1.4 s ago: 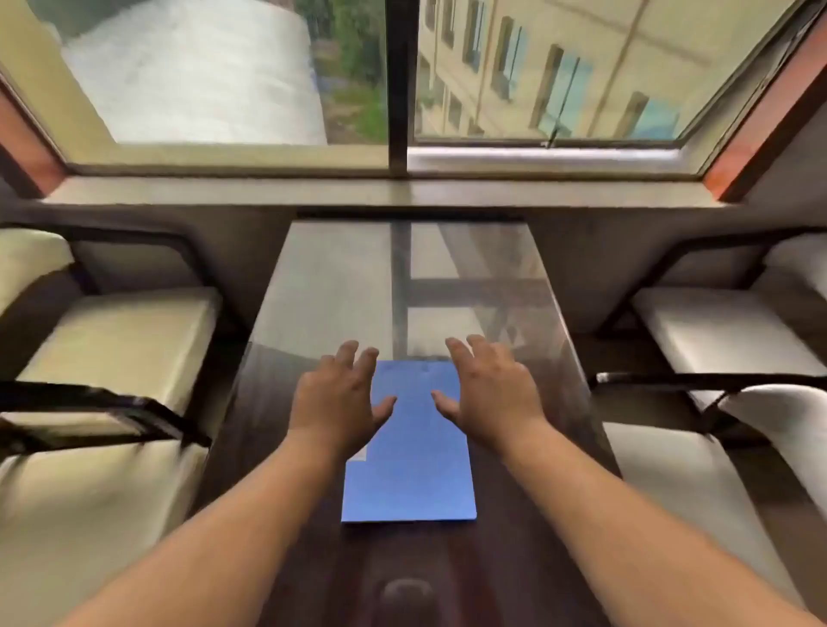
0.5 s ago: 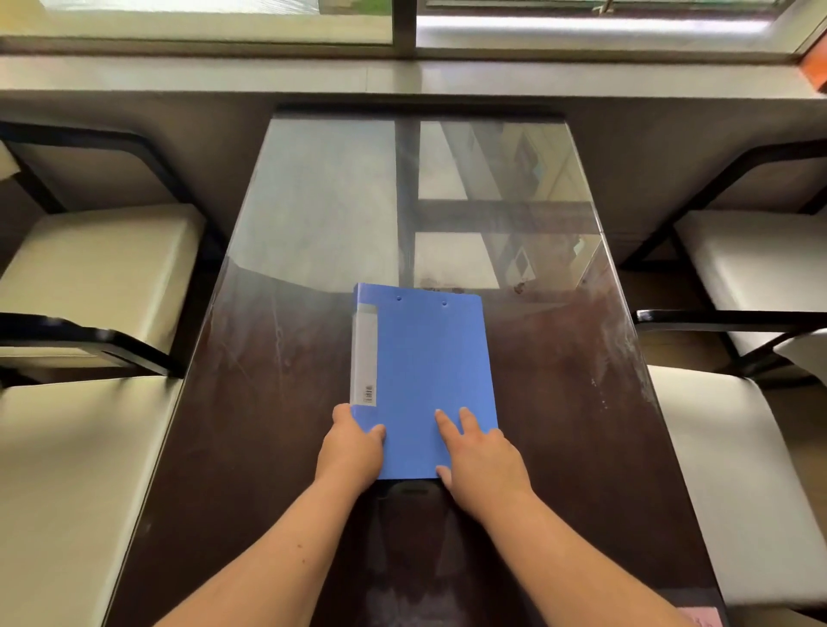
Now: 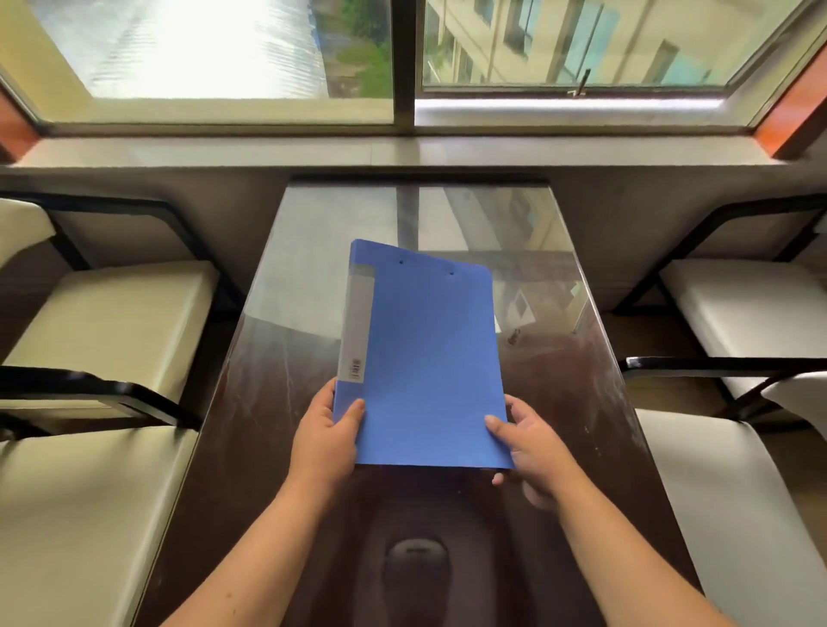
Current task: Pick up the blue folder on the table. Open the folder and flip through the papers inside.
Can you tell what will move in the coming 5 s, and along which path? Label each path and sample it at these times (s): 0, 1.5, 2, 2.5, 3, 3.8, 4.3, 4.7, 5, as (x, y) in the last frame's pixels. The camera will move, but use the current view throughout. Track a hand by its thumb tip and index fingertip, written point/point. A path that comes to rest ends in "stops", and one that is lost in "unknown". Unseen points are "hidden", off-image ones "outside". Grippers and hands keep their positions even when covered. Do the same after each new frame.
blue folder with clipped menu pages: (424, 357) (345, 250) (345, 242) (339, 250) (362, 246) (363, 239) (368, 218) (367, 222) (397, 218)
left hand: (360, 401)/(359, 378) (271, 348)/(303, 389) (286, 359)/(321, 420) (483, 383)/(424, 329) (396, 342)/(400, 337) (481, 369)/(438, 338) (468, 347)/(445, 328) (414, 314)/(411, 325) (282, 317)/(304, 339)
right hand: (484, 423)/(480, 404) (529, 344)/(519, 329) (544, 347)/(539, 316) (531, 348)/(516, 321) (554, 337)/(530, 316) (549, 325)/(530, 303) (552, 320)/(528, 299) (563, 318)/(540, 294) (588, 318)/(568, 295)

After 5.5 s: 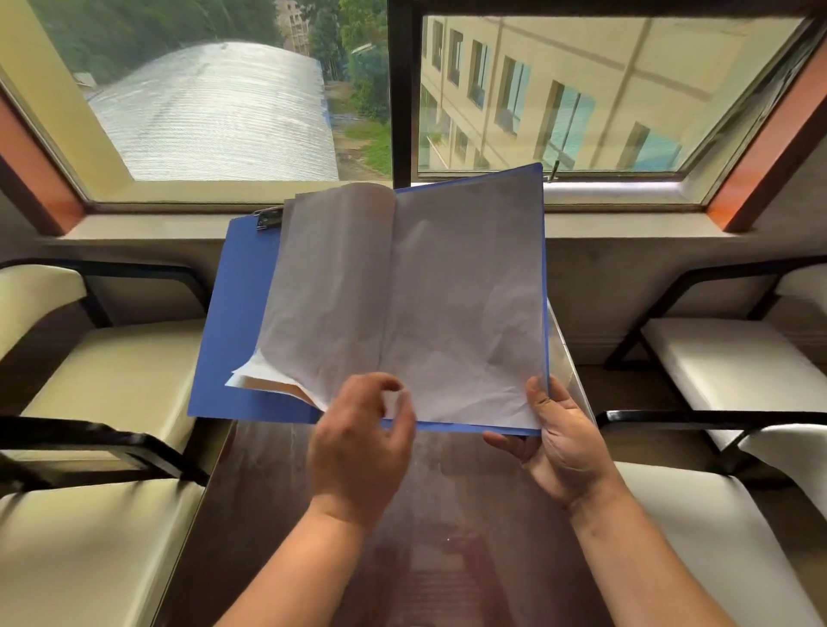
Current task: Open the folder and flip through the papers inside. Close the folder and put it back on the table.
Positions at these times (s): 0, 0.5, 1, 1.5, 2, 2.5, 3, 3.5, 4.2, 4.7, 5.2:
blue folder with clipped menu pages: (384, 306) (375, 286) (380, 292) (391, 287) (391, 289) (391, 278) (449, 289) (432, 297) (471, 520) outside outside
left hand: (404, 394)/(392, 389) (464, 402)/(436, 374) (373, 353)/(375, 371) (346, 360)/(322, 382) (325, 384)/(325, 390) (330, 369)/(338, 369) (389, 383)/(350, 362) (366, 387)/(355, 375) outside outside outside
right hand: (534, 378)/(514, 360) (527, 370)/(505, 350) (535, 372)/(514, 354) (547, 364)/(531, 342) (546, 367)/(530, 345) (545, 363)/(531, 340) (511, 381)/(509, 351) (514, 364)/(497, 349) (558, 607)/outside outside outside

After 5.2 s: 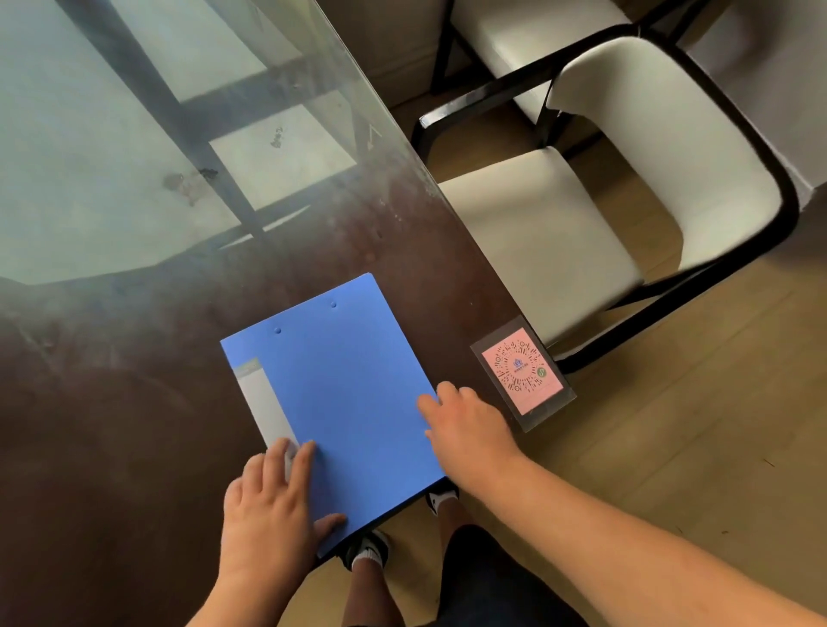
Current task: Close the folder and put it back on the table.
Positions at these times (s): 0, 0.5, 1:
blue folder with clipped menu pages: (342, 406) (357, 403) (389, 391)
left hand: (335, 545)/(295, 471) (352, 543)/(310, 474) (408, 490)/(361, 439)
right hand: (435, 436)/(431, 412) (405, 477)/(389, 427) (442, 467)/(426, 418)

